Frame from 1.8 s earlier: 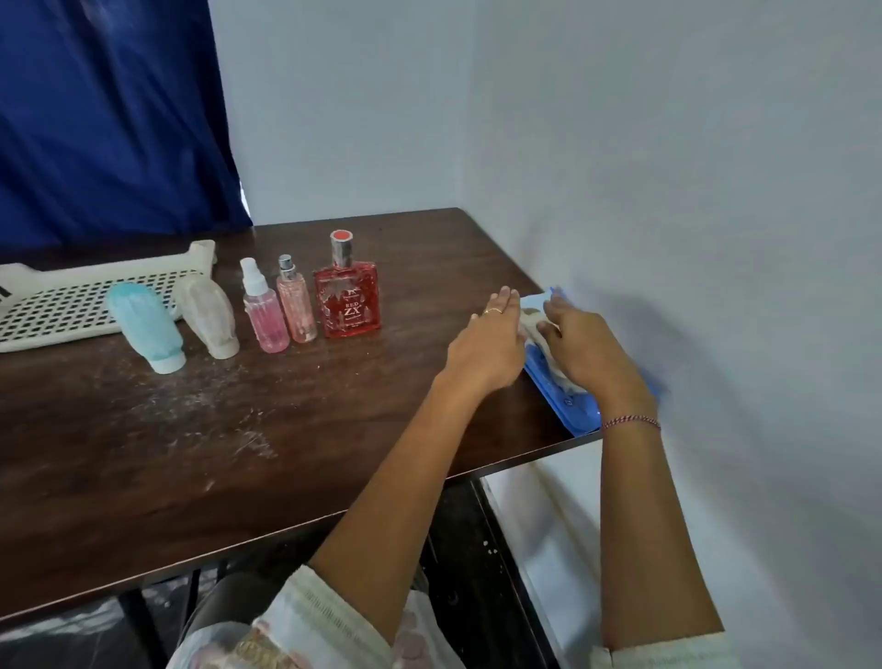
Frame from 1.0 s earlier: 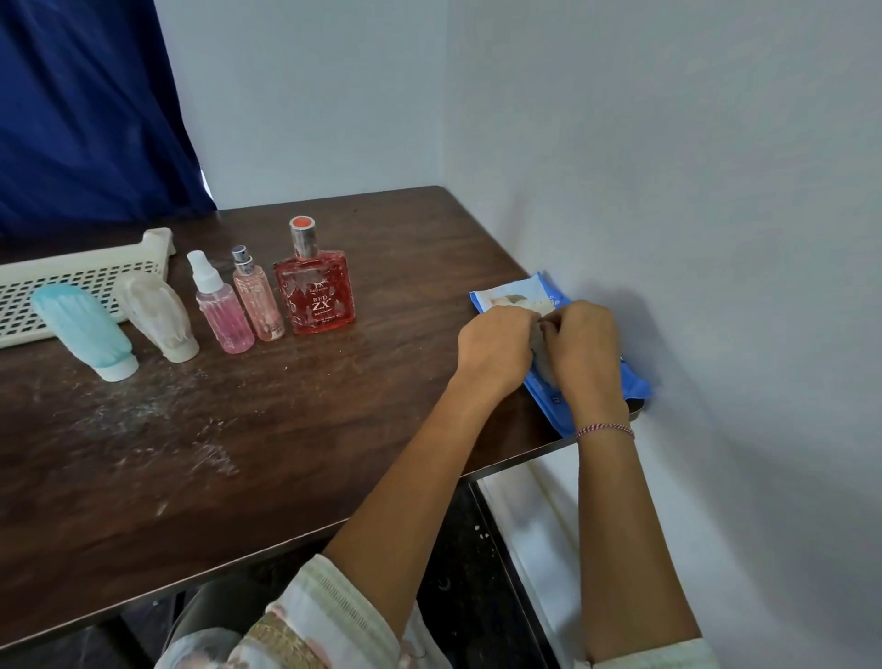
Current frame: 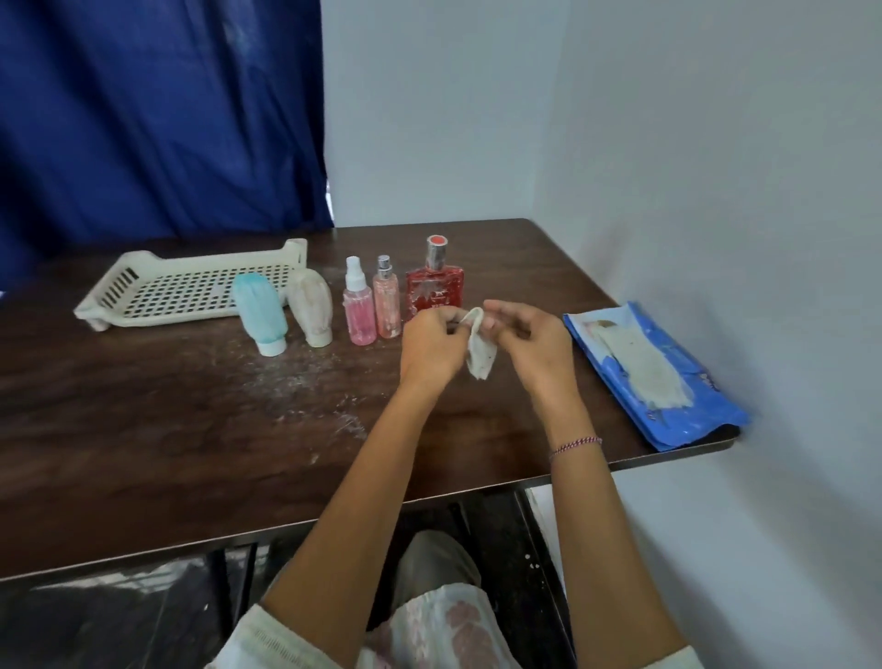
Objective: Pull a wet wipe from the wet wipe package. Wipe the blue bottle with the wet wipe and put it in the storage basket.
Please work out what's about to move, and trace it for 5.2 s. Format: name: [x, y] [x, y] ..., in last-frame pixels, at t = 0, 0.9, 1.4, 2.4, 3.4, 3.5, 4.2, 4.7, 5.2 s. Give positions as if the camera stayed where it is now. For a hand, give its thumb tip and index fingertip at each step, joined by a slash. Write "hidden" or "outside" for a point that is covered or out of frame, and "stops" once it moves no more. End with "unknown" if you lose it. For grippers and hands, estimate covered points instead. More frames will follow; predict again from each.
white wet wipe: [480, 345] [302, 361] [289, 355] [272, 377] [272, 377] [272, 377] [269, 346] [199, 302] [229, 305]
blue bottle with white cap: [260, 312] [260, 312] [260, 312] [239, 316] [233, 341] [234, 340] [238, 345] stops
left hand: [471, 316]/[480, 320] [294, 340]/[309, 328] [273, 358]/[280, 347] [198, 289]/[185, 271] [202, 299]/[202, 303] [205, 301]/[202, 305] [214, 306]/[236, 289] stops
right hand: [486, 323]/[484, 304] [299, 347]/[303, 339] [289, 362]/[283, 340] [238, 291]/[231, 266] [236, 309]/[218, 282] [243, 313]/[223, 284] [269, 344]/[276, 324] [231, 306]/[210, 285] [245, 310]/[238, 290]

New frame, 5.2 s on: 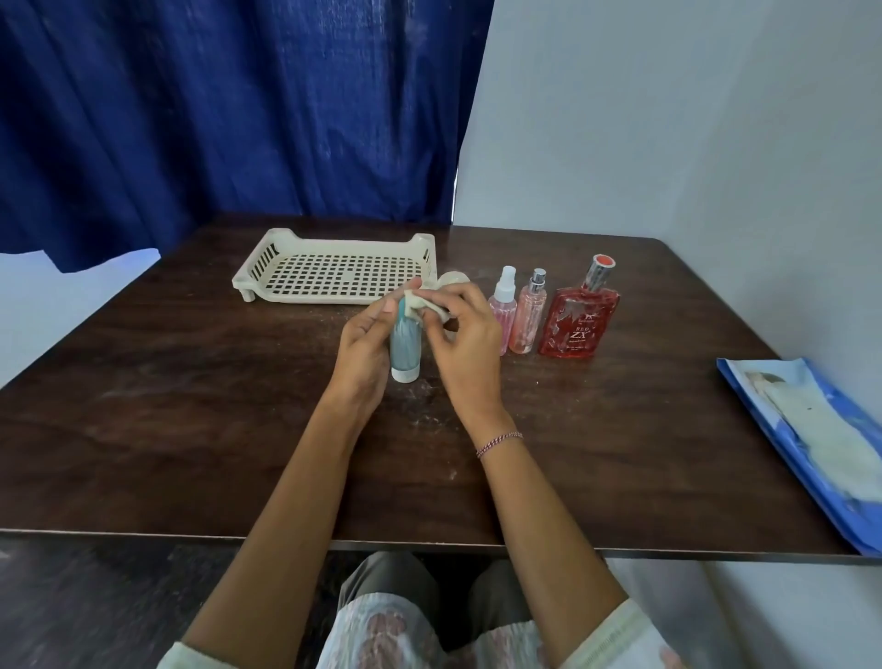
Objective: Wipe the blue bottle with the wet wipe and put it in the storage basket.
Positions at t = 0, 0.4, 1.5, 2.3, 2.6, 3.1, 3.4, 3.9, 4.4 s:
white wet wipe: [422, 303] [420, 302] [410, 340] [409, 354] [406, 354] [410, 365] [417, 367] [415, 355] [412, 357]
right hand: [427, 308]/[423, 287] [428, 307]/[424, 285] [409, 340]/[405, 326] [404, 355]/[404, 342] [405, 351]/[402, 343] [417, 364]/[404, 352] [422, 362]/[411, 352] [416, 356]/[410, 344] [410, 365]/[414, 360]

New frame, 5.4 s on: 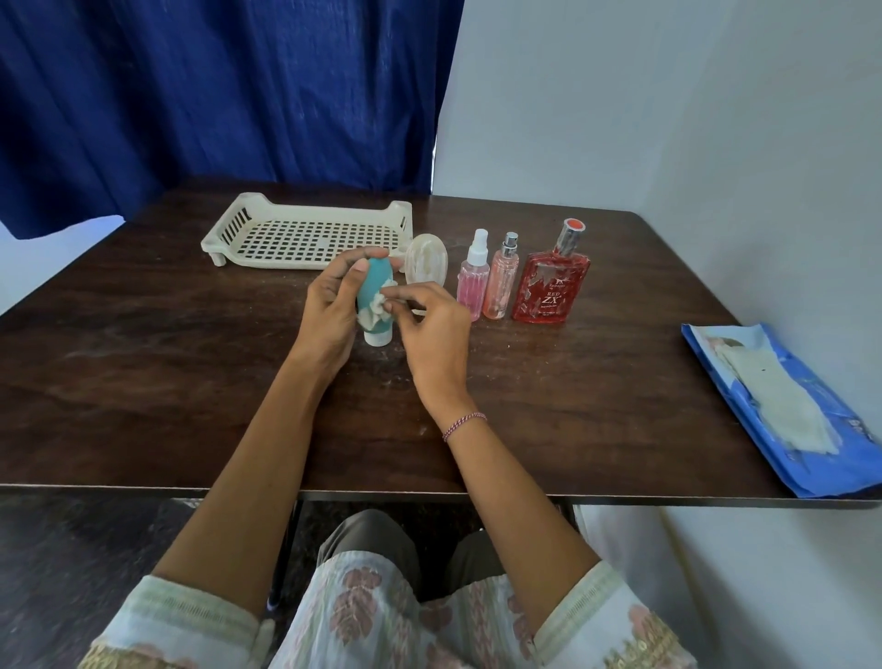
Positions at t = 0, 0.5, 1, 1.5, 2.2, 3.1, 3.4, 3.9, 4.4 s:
white wet wipe: [375, 312] [370, 307] [366, 308] [384, 285] [394, 288] [387, 309] [374, 311] [372, 323] [391, 320]
left hand: [368, 263]/[389, 257] [366, 261]/[386, 255] [369, 261]/[390, 255] [365, 265]/[392, 253] [363, 261]/[394, 255] [364, 261]/[393, 258] [359, 259]/[385, 257] [360, 256]/[384, 257] [349, 253]/[376, 255]
right hand: [393, 300]/[388, 287] [375, 310]/[375, 291] [375, 306]/[368, 286] [400, 286]/[397, 265] [411, 290]/[405, 266] [403, 309]/[402, 300] [387, 314]/[386, 302] [379, 326]/[380, 317] [407, 317]/[397, 302]

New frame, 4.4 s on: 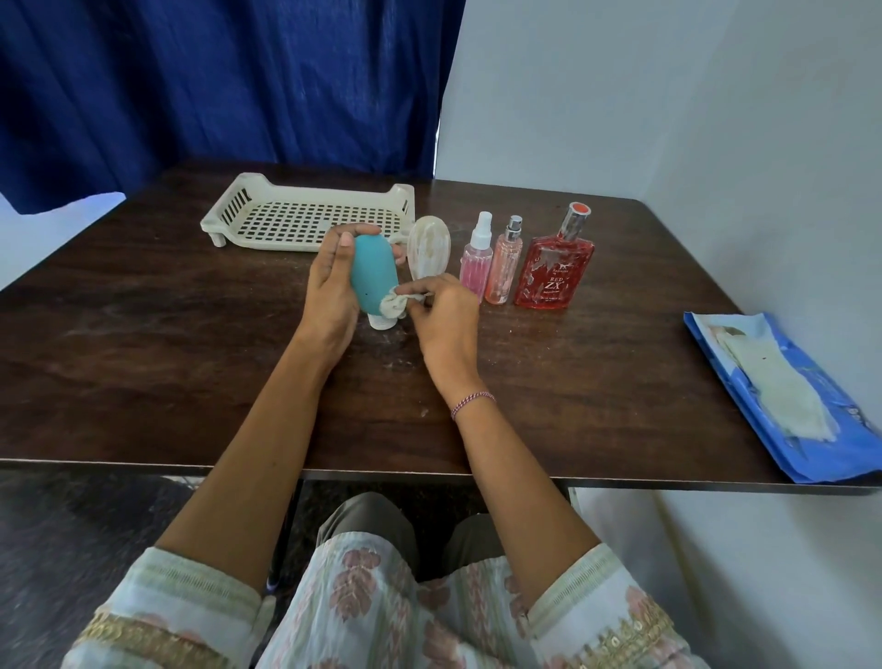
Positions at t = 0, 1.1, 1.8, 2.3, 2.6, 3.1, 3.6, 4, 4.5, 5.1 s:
white wet wipe: [394, 303] [385, 317] [385, 311] [399, 277] [372, 310] [392, 270] [392, 318] [366, 329] [417, 283] [399, 298]
right hand: [410, 301]/[400, 285] [390, 318]/[385, 305] [382, 310]/[391, 303] [409, 280]/[411, 262] [383, 312]/[376, 296] [412, 275]/[405, 255] [403, 312]/[392, 302] [375, 332]/[368, 319] [424, 281]/[418, 251] [397, 295]/[406, 284]

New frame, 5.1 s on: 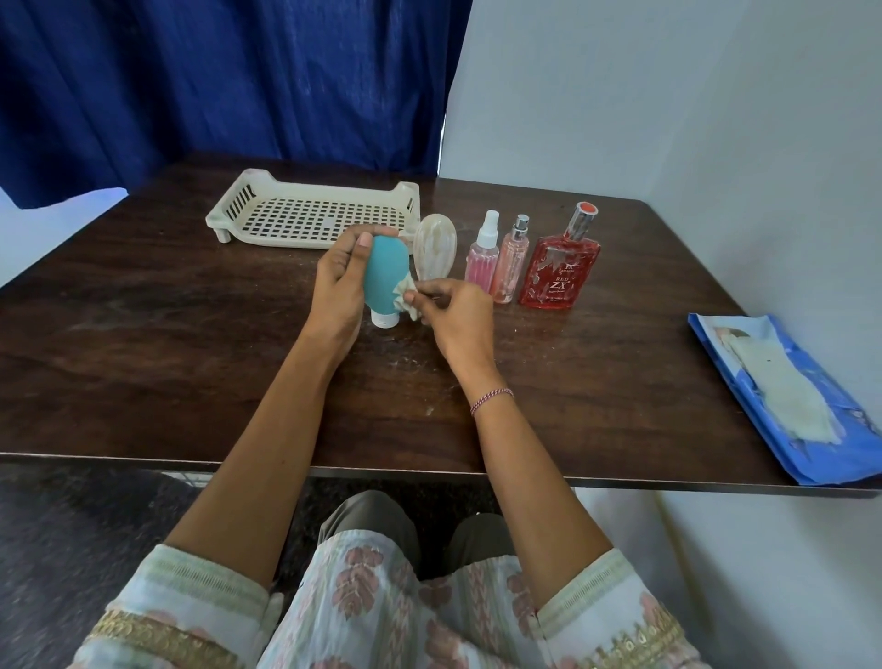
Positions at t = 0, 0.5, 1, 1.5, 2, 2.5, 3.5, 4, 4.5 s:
white wet wipe: [407, 295] [400, 290] [399, 294] [389, 292] [383, 299] [390, 289] [380, 260] stops
blue bottle with white cap: [384, 279] [384, 283] [384, 282] [371, 277] [363, 280] [380, 293] [382, 288] [389, 293] [391, 296]
left hand: [371, 234]/[397, 239] [367, 234]/[391, 239] [376, 238]/[383, 235] [387, 244]/[381, 216] [358, 234]/[376, 216] [367, 248]/[385, 221] [376, 253]/[394, 243] [389, 264]/[404, 238] [393, 259]/[412, 235]
right hand: [405, 292]/[414, 281] [403, 287]/[410, 274] [401, 290]/[408, 279] [389, 298]/[388, 282] [379, 310]/[378, 282] [395, 290]/[395, 264] [386, 260]/[379, 242] [405, 254]/[395, 234] [410, 257]/[399, 231]

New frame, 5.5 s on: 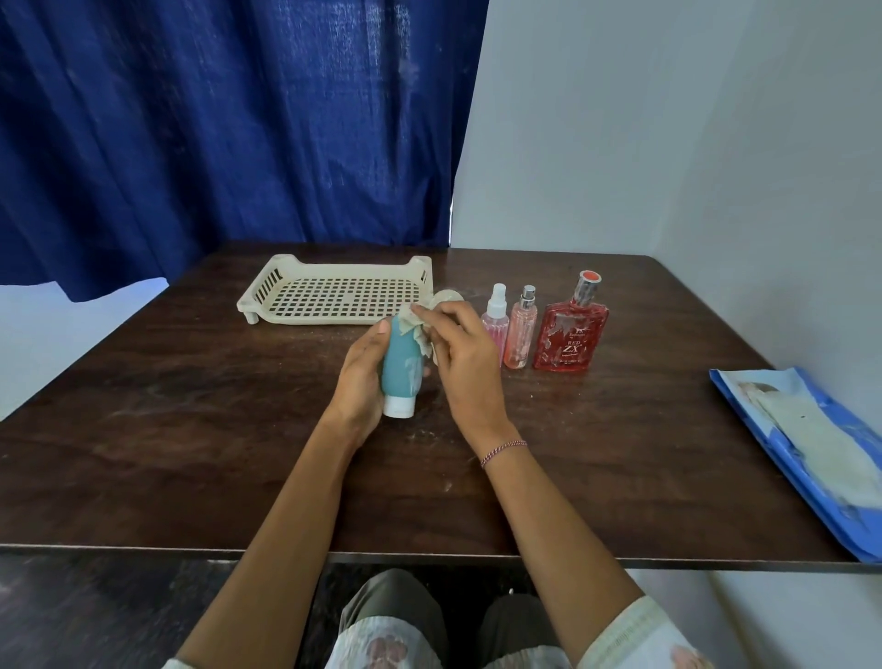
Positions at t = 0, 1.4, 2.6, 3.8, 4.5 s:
white wet wipe: [416, 328] [374, 369] [390, 346] [369, 372] [376, 348]
blue bottle with white cap: [401, 366] [367, 345] [378, 355] [336, 353] [350, 333]
left hand: [392, 321]/[424, 320] [339, 318]/[366, 308] [355, 307]/[387, 299] [303, 325]/[324, 311] [326, 331]/[334, 315]
right hand: [434, 329]/[421, 302] [391, 369]/[377, 355] [402, 346]/[396, 325] [377, 368]/[371, 360] [395, 364]/[384, 341]

